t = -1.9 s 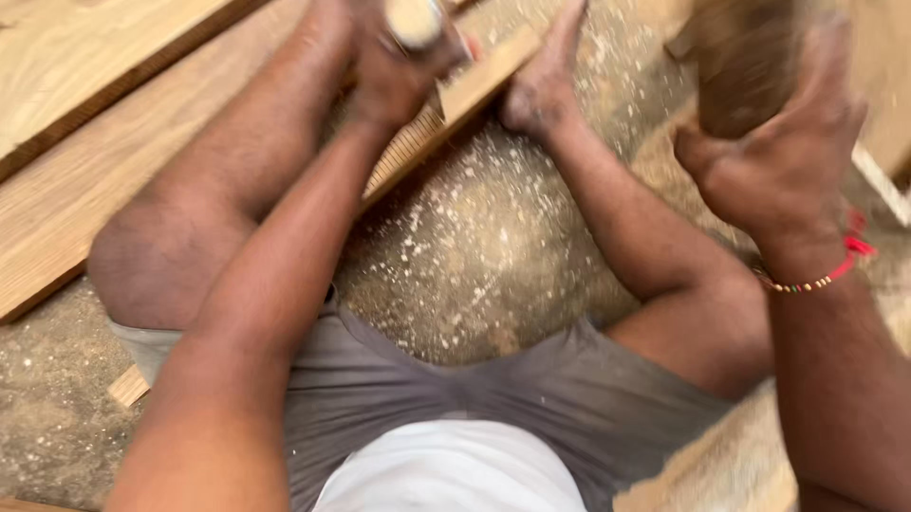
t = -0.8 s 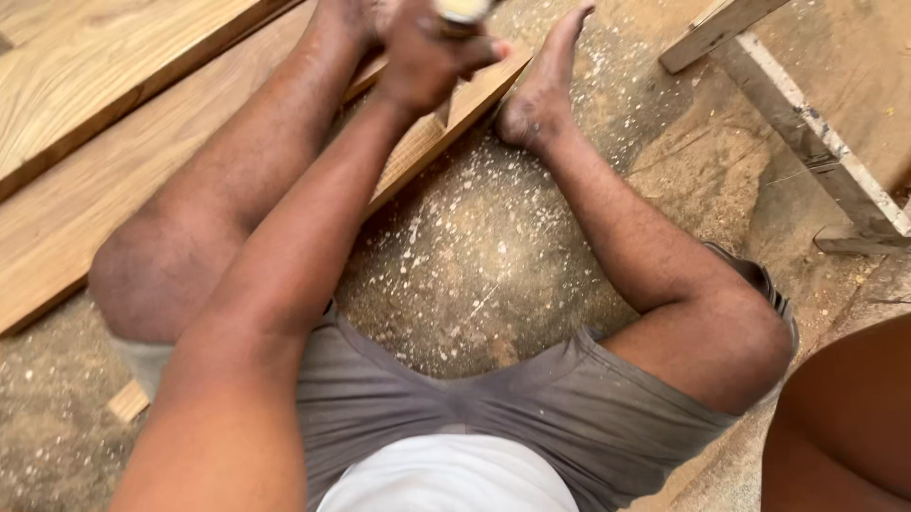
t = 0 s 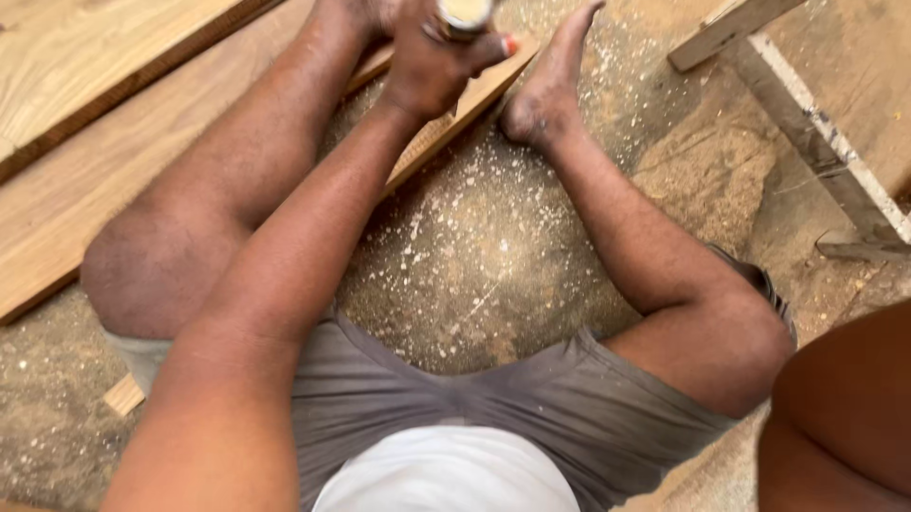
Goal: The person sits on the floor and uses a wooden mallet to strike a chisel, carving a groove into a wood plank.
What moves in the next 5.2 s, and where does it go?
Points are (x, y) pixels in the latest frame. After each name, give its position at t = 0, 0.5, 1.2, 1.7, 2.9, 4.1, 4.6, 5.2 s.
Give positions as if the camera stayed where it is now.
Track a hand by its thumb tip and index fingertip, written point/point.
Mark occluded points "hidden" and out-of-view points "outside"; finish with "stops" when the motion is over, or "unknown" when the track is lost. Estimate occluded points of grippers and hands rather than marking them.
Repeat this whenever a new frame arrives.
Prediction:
wooden mallet: (775, 85) (883, 99) (843, 57) (615, 56) (547, 234) (497, 301) stops
chisel with yellow wooden handle: (461, 28) (507, 56) (450, 13) (460, 18) outside (577, 265) (571, 247) (513, 150)
narrow wood plank with chisel marks: (406, 159) (406, 159) (406, 159) (406, 159) (406, 159) (355, 224) (332, 243) (186, 348)
left hand: (517, 44)/(499, 38) (541, 51)/(517, 45) (493, 19)/(488, 3) (505, 37)/(475, 24) outside (422, 153)/(409, 127) (401, 205)/(387, 167) (541, 190)/(541, 148)
right hand: (612, 25)/(554, 25) (623, 16)/(590, 31) (618, 50)/outside (612, 119)/(663, 25) (555, 305)/(553, 280) (534, 259)/(524, 257) (526, 245)/(517, 243) (476, 201)/(483, 179)

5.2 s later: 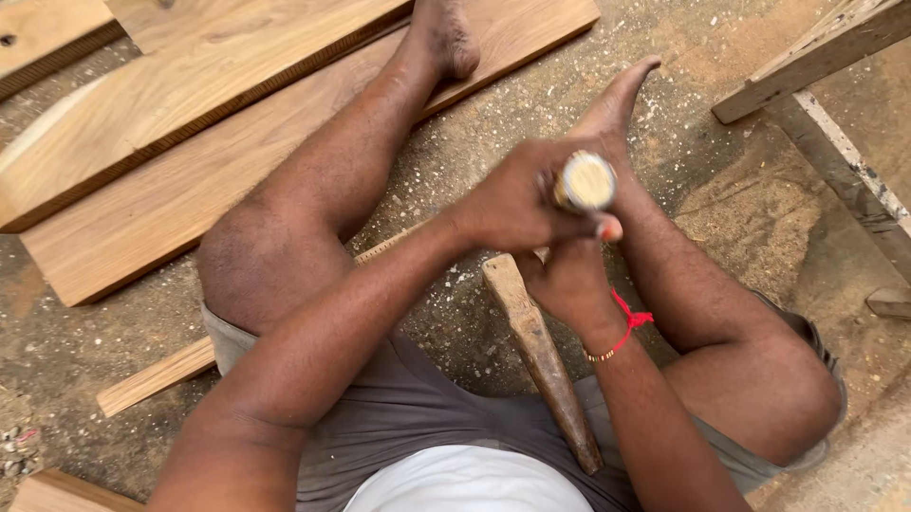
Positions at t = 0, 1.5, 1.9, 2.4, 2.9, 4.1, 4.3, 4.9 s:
wooden mallet: (538, 356) (539, 356) (828, 345) (775, 237) hidden (630, 187) (769, 236) (708, 192)
chisel with yellow wooden handle: (576, 192) (534, 142) (544, 173) (537, 174) (550, 164) (528, 172) (523, 146) (505, 156)
left hand: (617, 240)/(617, 189) (588, 172)/(563, 159) (587, 196)/(569, 180) (570, 200)/(563, 178) (589, 194)/(579, 183) (562, 197)/(553, 171) (563, 149)/(556, 150) (557, 168)/(542, 154)
right hand: (523, 248)/(534, 224) (539, 391)/(559, 317) (727, 342)/(835, 243) (565, 148)/(618, 84) (572, 107)/(595, 84) (641, 270)/(681, 210) (682, 286)/(735, 235) (687, 272)/(730, 211)

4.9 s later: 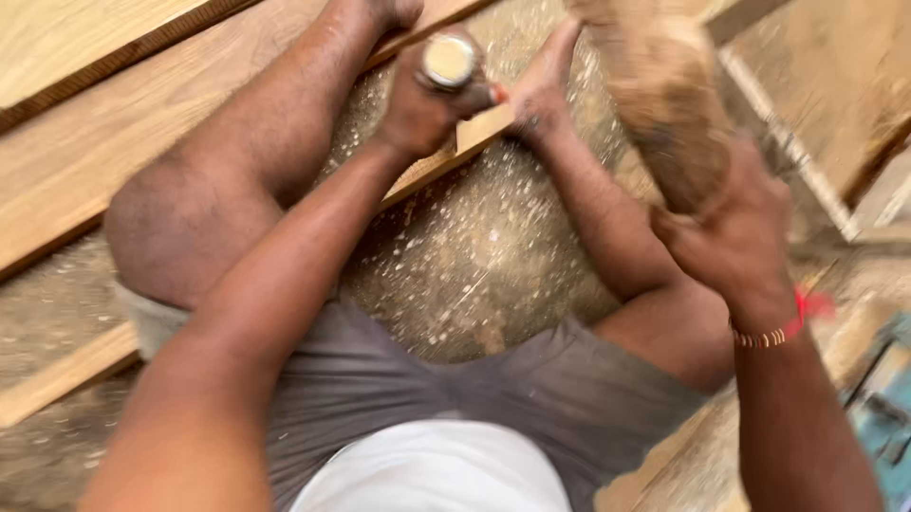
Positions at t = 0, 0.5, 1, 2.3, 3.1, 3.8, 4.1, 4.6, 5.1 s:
wooden mallet: (666, 107) (744, 137) (831, 171) (627, 110) (676, 100) (625, 100) (837, 160) (622, 99) (620, 97)
chisel with yellow wooden handle: (450, 74) (486, 70) (490, 74) (499, 75) (496, 77) (508, 68) (525, 70) (498, 67) (502, 47)
left hand: (509, 85)/(491, 73) (534, 82)/(517, 69) (534, 78)/(523, 72) (538, 94)/(516, 79) (536, 87)/(511, 81) (536, 96)/(513, 79) (551, 70)/(553, 71) (540, 74)/(528, 63) (551, 52)/(543, 45)
right hand: (647, 194)/(690, 122) (496, 48)/(508, 28) (582, 133)/(605, 98) (626, 191)/(654, 138) (667, 168)/(684, 118) (610, 134)/(683, 61) (531, 44)/(532, 27) (639, 172)/(667, 124) (492, 79)/(506, 55)

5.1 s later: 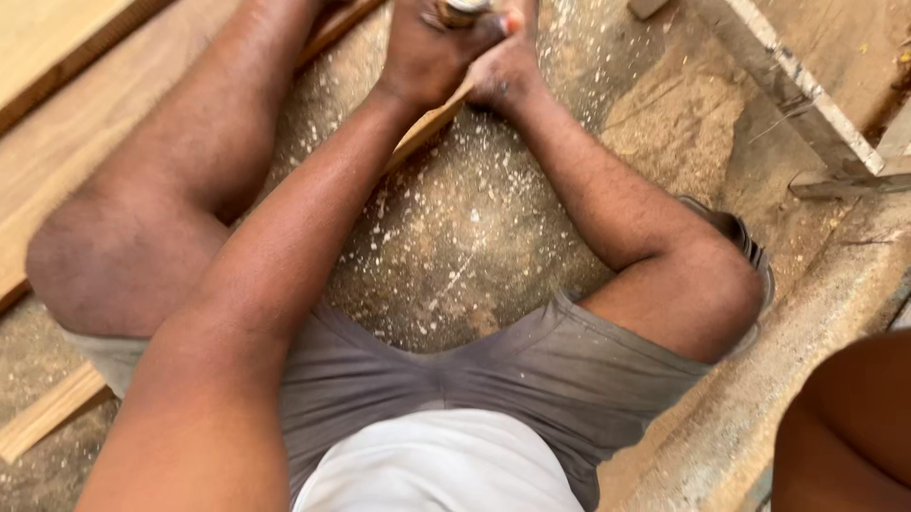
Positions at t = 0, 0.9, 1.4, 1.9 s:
wooden mallet: (601, 62) (597, 57) (693, 72) (812, 89)
left hand: (515, 13)/(505, 4) (507, 35)/(489, 8) (515, 7)/(506, 12) unknown
right hand: (457, 49)/(472, 17) (543, 101)/(558, 39) (459, 41)/(472, 6) (678, 149)/(744, 87)

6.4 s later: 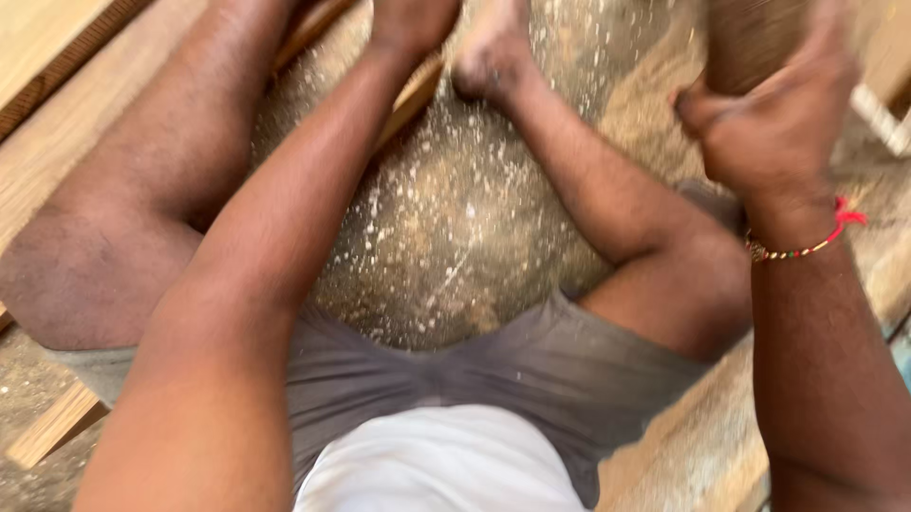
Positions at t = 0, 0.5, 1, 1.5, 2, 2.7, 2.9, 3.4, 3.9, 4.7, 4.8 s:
wooden mallet: (752, 43) (629, 140) (562, 194) (461, 294) (450, 291) (435, 289) stops
chisel with yellow wooden handle: hidden hidden outside outside (324, 46) (520, 278) (538, 275) (500, 287) (490, 275) (480, 291) (475, 286)
narrow wood plank with chisel marks: (396, 125) (396, 125) (396, 125) (396, 125) (396, 125) (396, 125) (263, 232) (356, 101) (413, 46) (395, 98) (403, 96)
right hand: (524, 52)/outside (423, 27)/outside (564, 286)/(564, 243) (476, 351)/(470, 316) (464, 353)/(463, 319) (460, 286)/(459, 262) (486, 281)/(473, 276) (459, 306)/(444, 304) (452, 295)/(437, 296) (435, 308)/(427, 304) (429, 307)/(421, 300)

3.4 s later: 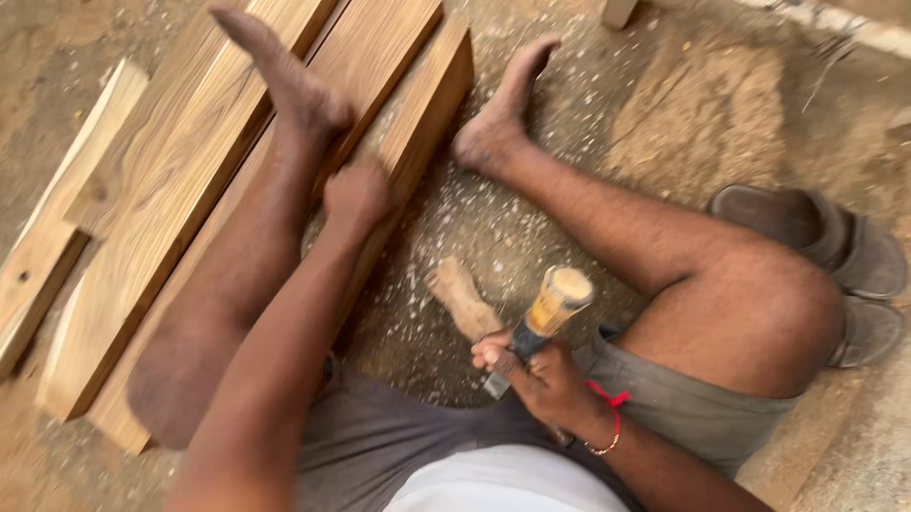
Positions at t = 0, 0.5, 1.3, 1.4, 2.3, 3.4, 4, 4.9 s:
wooden mallet: (477, 320) (477, 320) (477, 320) (477, 320) (477, 320) (441, 368) (375, 313) (457, 316)
chisel with yellow wooden handle: (538, 327) (531, 316) (512, 334) (505, 330) (288, 350) (307, 361) (308, 381) (317, 365)
narrow wood plank with chisel marks: (382, 178) (417, 117) (416, 165) (423, 162) (428, 193) stops
left hand: (389, 184)/(372, 169) (408, 226)/(364, 191) (384, 284)/(363, 265) (389, 284)/(367, 264) (318, 357)/(303, 337) (334, 359)/(317, 350) (327, 373)/(305, 356) (345, 358)/(332, 357)
right hand: (494, 354)/(481, 353) (493, 343)/(481, 345) (470, 360)/(465, 356) (464, 358)/(459, 353) (379, 356)/(378, 334) (405, 440)/(410, 348) (414, 373)/(379, 316) (449, 417)/(447, 378)

